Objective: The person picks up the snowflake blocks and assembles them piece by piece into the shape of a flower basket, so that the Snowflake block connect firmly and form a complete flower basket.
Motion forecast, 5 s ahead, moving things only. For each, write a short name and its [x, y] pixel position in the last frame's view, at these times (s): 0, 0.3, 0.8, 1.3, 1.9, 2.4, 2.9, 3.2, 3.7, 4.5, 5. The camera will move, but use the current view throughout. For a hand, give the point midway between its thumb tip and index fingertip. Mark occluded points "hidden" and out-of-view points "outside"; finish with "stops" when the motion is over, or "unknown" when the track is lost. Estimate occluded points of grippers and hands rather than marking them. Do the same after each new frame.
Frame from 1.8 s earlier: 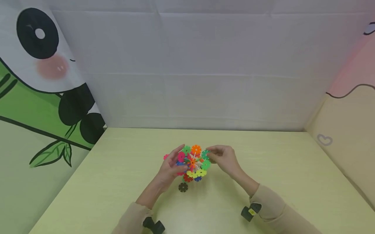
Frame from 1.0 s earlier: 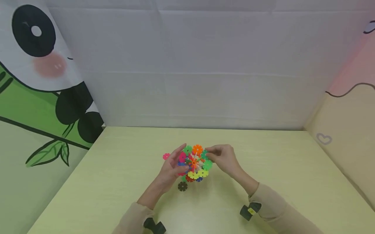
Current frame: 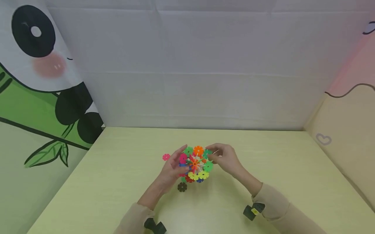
left hand: [183, 156] [182, 156] [183, 155] [184, 155] [186, 156] [186, 157] [187, 157] [188, 157] [183, 151] [176, 152] [180, 154]

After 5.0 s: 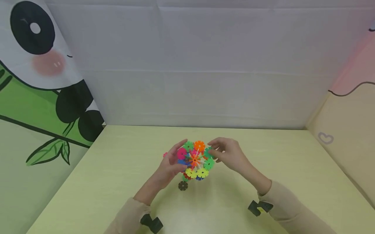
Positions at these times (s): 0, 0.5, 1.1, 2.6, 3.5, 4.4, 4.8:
left hand: [182, 152] [186, 152] [190, 156] [186, 150] [188, 154] stops

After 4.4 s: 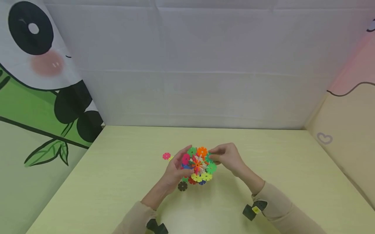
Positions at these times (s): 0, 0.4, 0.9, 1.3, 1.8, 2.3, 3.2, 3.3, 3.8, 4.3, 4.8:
multicolored snowflake block basket: [199, 165] [198, 163] [178, 156] [170, 156] [179, 156] [186, 154] [194, 159] [195, 159] [199, 162] stops
teal snowflake block: [209, 158] [208, 156] [209, 162] [209, 173] [211, 170] [211, 170] [211, 170] [211, 170] hidden hidden hidden
blue snowflake block: hidden hidden [188, 168] [188, 168] [197, 158] [207, 148] [207, 151] [207, 152] [211, 153] stops
left hand: [188, 157] [186, 156] [166, 147] [157, 145] [164, 145] [172, 144] [182, 151] [183, 152] [188, 153] [190, 155] [191, 153]
right hand: [204, 155] [202, 154] [203, 160] [198, 166] [183, 162] [201, 148] [200, 150] [200, 150] [204, 151] stops

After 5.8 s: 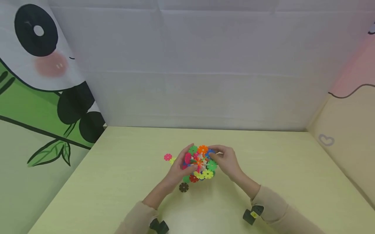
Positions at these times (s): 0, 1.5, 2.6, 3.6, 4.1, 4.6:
multicolored snowflake block basket: [200, 163] [200, 169] stops
left hand: [190, 154] [194, 159] stops
right hand: [203, 151] [200, 154] stops

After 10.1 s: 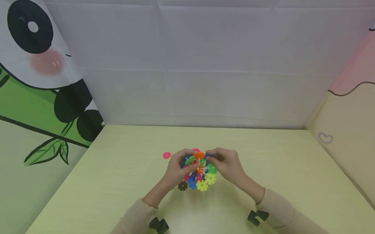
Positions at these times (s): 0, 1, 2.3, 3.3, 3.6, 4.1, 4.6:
multicolored snowflake block basket: [199, 170] [200, 169] [214, 159] [246, 158] stops
blue snowflake block: [208, 156] [207, 156] [217, 146] [246, 146] stops
left hand: [194, 159] [193, 160] [204, 155] [235, 154] [232, 154] [188, 168] [179, 184]
right hand: [201, 156] [200, 157] [217, 155] [249, 151] [250, 150] [230, 157] [204, 167]

